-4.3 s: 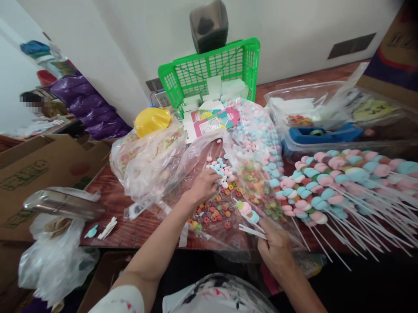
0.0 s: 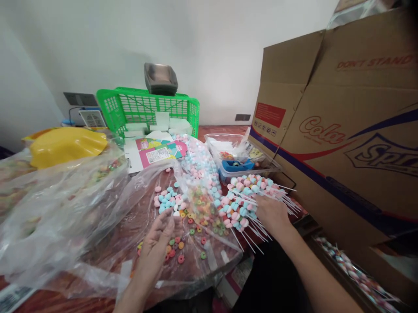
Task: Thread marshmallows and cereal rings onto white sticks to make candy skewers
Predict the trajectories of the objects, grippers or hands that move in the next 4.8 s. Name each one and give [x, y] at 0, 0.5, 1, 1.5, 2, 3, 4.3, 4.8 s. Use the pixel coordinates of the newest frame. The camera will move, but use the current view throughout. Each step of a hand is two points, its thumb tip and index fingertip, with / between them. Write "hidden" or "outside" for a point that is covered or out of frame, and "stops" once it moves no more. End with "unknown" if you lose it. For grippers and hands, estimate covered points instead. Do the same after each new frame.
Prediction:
bunch of white sticks: hidden hidden [209, 239] [214, 239] [212, 245] [206, 262] [201, 263] [200, 268]
blue marshmallow: hidden hidden hidden [166, 224] [166, 222] [181, 225] [182, 232] [185, 232]
left hand: [175, 224]/[172, 210] [164, 247]/[169, 241] [167, 216]/[169, 217] [159, 218]/[162, 213] [165, 222]/[169, 219] [186, 229]/[176, 219] [185, 237]/[179, 228] [187, 237]/[186, 232]

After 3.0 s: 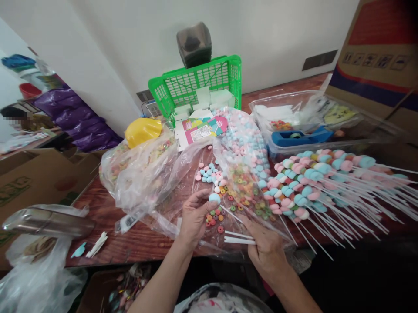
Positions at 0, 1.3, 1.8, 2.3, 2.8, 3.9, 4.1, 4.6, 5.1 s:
bunch of white sticks: [240, 239] [236, 237] [235, 242] [233, 239] [237, 240] [251, 232] [250, 233] [248, 234] [273, 226]
white skewer stick: [232, 215] [232, 217] [232, 221] [232, 221] [232, 224] [241, 211] [240, 212] [238, 212] [255, 205]
blue marshmallow: [214, 199] [216, 205] [219, 206] [224, 205] [224, 214] [245, 215] [244, 215] [243, 216] [257, 209]
left hand: [218, 204]/[209, 193] [219, 211]/[213, 201] [220, 211]/[219, 207] [223, 212]/[224, 205] [228, 219]/[230, 204] [218, 186]/[218, 187] [215, 183]/[217, 187] [215, 191]/[215, 194] [211, 194]/[215, 191]
right hand: [256, 237]/[236, 213] [259, 236]/[240, 217] [256, 241]/[236, 220] [249, 241]/[232, 221] [249, 239]/[233, 225] [250, 225]/[242, 216] [248, 225]/[241, 216] [247, 226]/[239, 218] [255, 220]/[251, 226]

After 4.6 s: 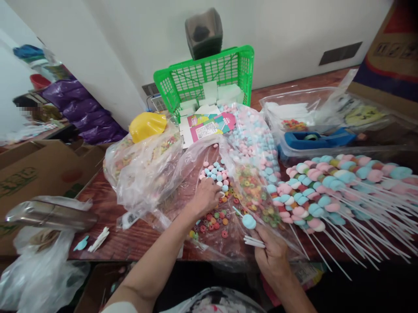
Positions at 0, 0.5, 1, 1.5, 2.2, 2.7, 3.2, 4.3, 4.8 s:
bunch of white sticks: [255, 242] [283, 235] [282, 230] [279, 233] [260, 237] [247, 242] [240, 239] [258, 244] [251, 247]
white skewer stick: [244, 217] [263, 211] [261, 209] [259, 210] [248, 214] [240, 219] [239, 221] [250, 221] [244, 221]
blue marshmallow: [249, 222] [265, 215] [263, 213] [261, 214] [251, 218] [245, 222] [243, 224] [253, 224] [247, 225]
yellow cereal ring: hidden hidden hidden hidden hidden [225, 207] [228, 213] [246, 217] [240, 219]
left hand: [220, 192]/[220, 194] [216, 195]/[219, 192] [210, 196]/[212, 196] [227, 198]/[228, 199] [223, 201]/[231, 201] [226, 210]/[227, 205] [227, 215]/[230, 212] [216, 203]/[220, 204] [213, 186]/[214, 189]
right hand: [253, 232]/[245, 223] [263, 227]/[258, 233] [263, 224]/[262, 238] [261, 226]/[258, 236] [258, 232]/[249, 226] [256, 237]/[245, 228] [259, 239]/[247, 235] [260, 236]/[250, 225] [254, 237]/[246, 230]

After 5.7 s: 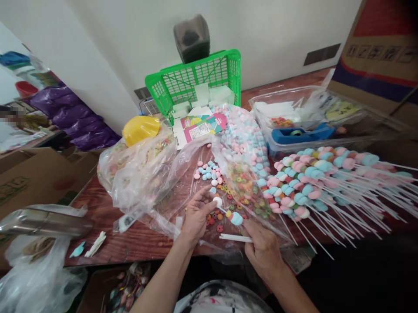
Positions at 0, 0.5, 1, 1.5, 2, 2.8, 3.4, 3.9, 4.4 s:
bunch of white sticks: [236, 238] [237, 233] [234, 234] [236, 239] [248, 240] [286, 221] [264, 223] [256, 226] [251, 226]
white skewer stick: [233, 217] [236, 215] [234, 216] [235, 219] [245, 217] [266, 202] [250, 205] [246, 208] [242, 208]
blue marshmallow: [236, 219] [239, 218] [238, 219] [238, 221] [247, 219] [267, 206] [252, 208] [248, 210] [244, 210]
white marshmallow: [217, 202] [220, 200] [223, 201] [229, 207] [242, 211] [263, 194] [245, 197] [241, 200] [236, 200]
left hand: [217, 203]/[211, 187] [220, 203]/[212, 191] [221, 208]/[223, 200] [226, 222]/[237, 214] [234, 229]/[244, 216] [214, 203]/[216, 193] [208, 199]/[211, 201] [214, 193]/[218, 195] [220, 198]/[220, 196]
right hand: [249, 230]/[238, 224] [254, 233]/[242, 225] [254, 235]/[240, 228] [252, 239]/[237, 230] [257, 235]/[243, 218] [261, 218]/[256, 217] [256, 223]/[249, 218] [255, 223]/[248, 216] [255, 223]/[245, 215]

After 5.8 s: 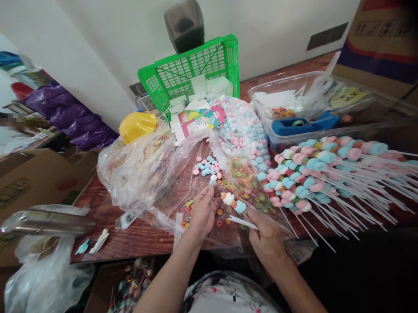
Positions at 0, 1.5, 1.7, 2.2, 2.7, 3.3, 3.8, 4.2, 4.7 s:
bunch of white sticks: [243, 223] [275, 218] [267, 216] [263, 214] [255, 218] [248, 224] [233, 232] [240, 228] [264, 217]
white skewer stick: [237, 205] [255, 199] [249, 200] [246, 200] [242, 202] [238, 206] [233, 212] [234, 209] [250, 200]
blue marshmallow: [240, 207] [257, 202] [251, 203] [249, 203] [244, 205] [240, 209] [236, 213] [237, 211] [253, 203]
white marshmallow: [229, 199] [252, 192] [245, 193] [243, 194] [236, 196] [232, 202] [225, 207] [226, 205] [244, 194]
orange cereal ring: [223, 196] [250, 187] [243, 189] [240, 189] [233, 192] [227, 198] [220, 205] [221, 203] [240, 190]
left hand: [214, 187]/[219, 186] [209, 201]/[210, 199] [208, 215]/[211, 217] [218, 227]/[224, 229] [218, 215]/[220, 212] [210, 201]/[207, 199] [215, 207]/[218, 206] [213, 202]/[214, 197] [217, 199]/[221, 196]
right hand: [251, 218]/[240, 208] [258, 215]/[251, 213] [254, 215]/[248, 211] [253, 216]/[246, 213] [252, 219]/[243, 214] [250, 222]/[239, 215] [255, 229]/[239, 214] [255, 228]/[237, 213] [259, 217]/[250, 206]

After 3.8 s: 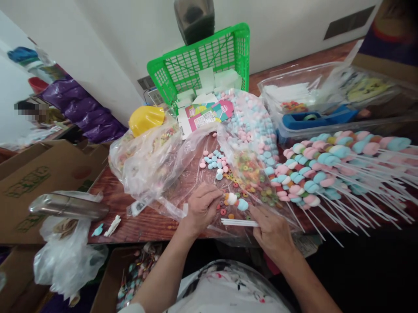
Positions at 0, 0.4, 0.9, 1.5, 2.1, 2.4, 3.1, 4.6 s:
bunch of white sticks: [239, 223] [246, 219] [271, 209] [261, 212] [248, 212] [247, 211] [247, 222] [249, 212]
white skewer stick: [239, 203] [240, 201] [257, 193] [249, 196] [242, 198] [242, 198] [245, 203] [248, 198]
blue marshmallow: [242, 205] [244, 203] [260, 196] [251, 198] [245, 200] [246, 200] [247, 205] [250, 201]
white marshmallow: [232, 199] [233, 197] [251, 187] [242, 190] [235, 193] [236, 194] [239, 196] [241, 193]
orange cereal ring: [227, 197] [228, 195] [247, 183] [238, 186] [231, 191] [231, 191] hidden [236, 189]
blue marshmallow: hidden hidden hidden hidden [219, 175] [219, 175] [219, 175] [228, 181]
left hand: [222, 197]/[226, 197] [220, 193]/[221, 189] [224, 191]/[228, 188] [223, 190]/[227, 191] [225, 189]/[228, 186] [228, 191]/[230, 187] [237, 183]/[241, 188] [230, 184]/[228, 177]
right hand: [261, 220]/[245, 206] [261, 220]/[243, 205] [266, 209]/[257, 199] [263, 211]/[252, 200] [265, 215]/[250, 204] [264, 215]/[250, 204] [260, 221]/[244, 206] [265, 216]/[249, 202]

